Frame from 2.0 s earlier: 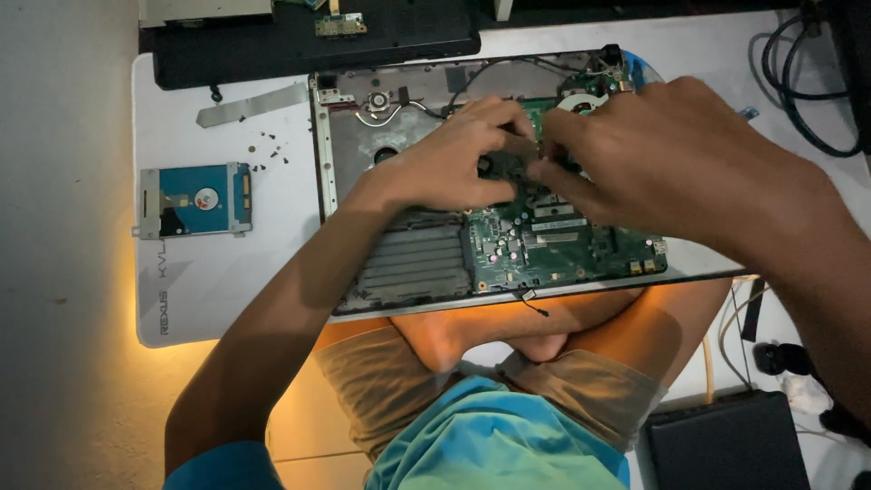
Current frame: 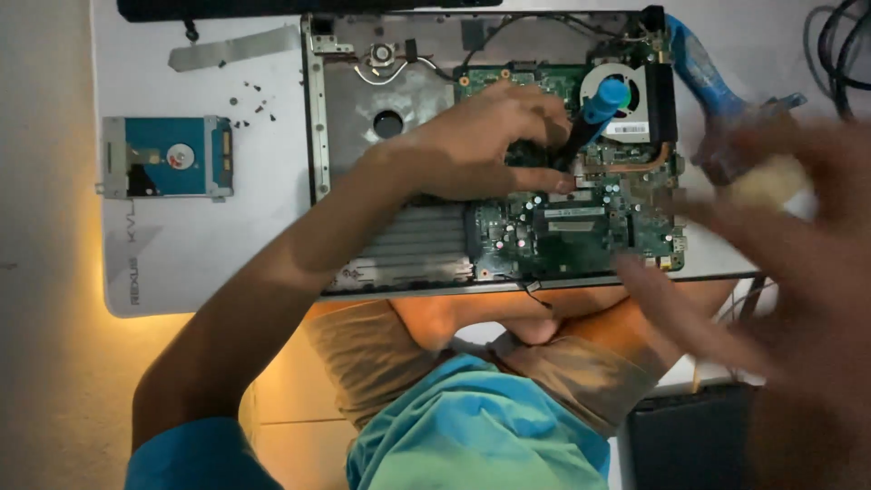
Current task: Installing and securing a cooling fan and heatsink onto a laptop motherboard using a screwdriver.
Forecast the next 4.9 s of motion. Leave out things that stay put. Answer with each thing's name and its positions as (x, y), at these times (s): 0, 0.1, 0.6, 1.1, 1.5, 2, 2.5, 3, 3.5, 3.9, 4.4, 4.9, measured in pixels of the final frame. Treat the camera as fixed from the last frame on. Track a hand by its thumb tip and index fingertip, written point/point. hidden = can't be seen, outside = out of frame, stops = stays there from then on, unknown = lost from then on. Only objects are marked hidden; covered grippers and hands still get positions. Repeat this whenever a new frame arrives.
blue and black screwdriver: (592, 118) (597, 123) (591, 156) (586, 156) (591, 156) (704, 160) (671, 171) (676, 163) (652, 151) (647, 161) (642, 174) (641, 168)
left hand: (563, 190)/(548, 159) (557, 193)/(548, 160) (548, 197)/(555, 166) (540, 167)/(554, 161) (538, 169)/(563, 146) (547, 195)/(569, 180) (559, 192)/(521, 181) (555, 195)/(534, 186) (554, 199)/(532, 185) (548, 196)/(529, 186) stops
right hand: (615, 228)/(617, 137) (619, 188)/(582, 128) (589, 158)/(611, 134) (597, 172)/(586, 135) (597, 173)/(584, 143) (682, 172)/(687, 156) (660, 185)/(664, 168) (661, 182)/(668, 165) (633, 149)/(695, 137) (621, 150)/(689, 151) (635, 174)/(669, 146) (627, 188)/(676, 142)

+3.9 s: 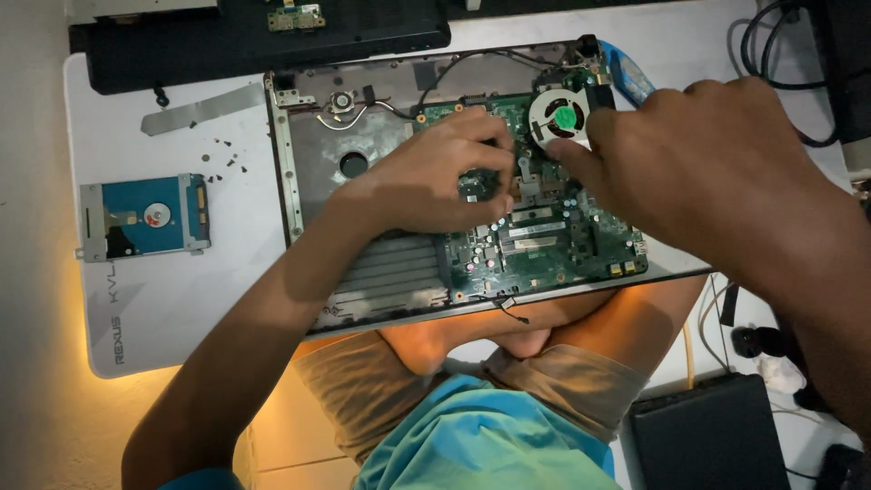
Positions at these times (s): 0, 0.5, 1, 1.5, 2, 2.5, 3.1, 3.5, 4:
blue and black screwdriver: (595, 164) (592, 177) (590, 172) (613, 172) (592, 174) (603, 167) (598, 173) stops
left hand: (508, 209)/(491, 201) (508, 207)/(493, 199) (510, 207)/(494, 198) (508, 208)/(489, 204) (505, 214)/(490, 205) (504, 214)/(488, 206) (496, 185)/(495, 172) (495, 182)/(486, 174) (494, 184)/(486, 178)
right hand: (569, 157)/(632, 150) (585, 178)/(612, 147) (581, 191)/(618, 143) (597, 173)/(639, 155) (608, 198)/(609, 151) (589, 182)/(626, 146) (612, 189)/(621, 161) (596, 177)/(635, 162) (590, 196)/(625, 147)

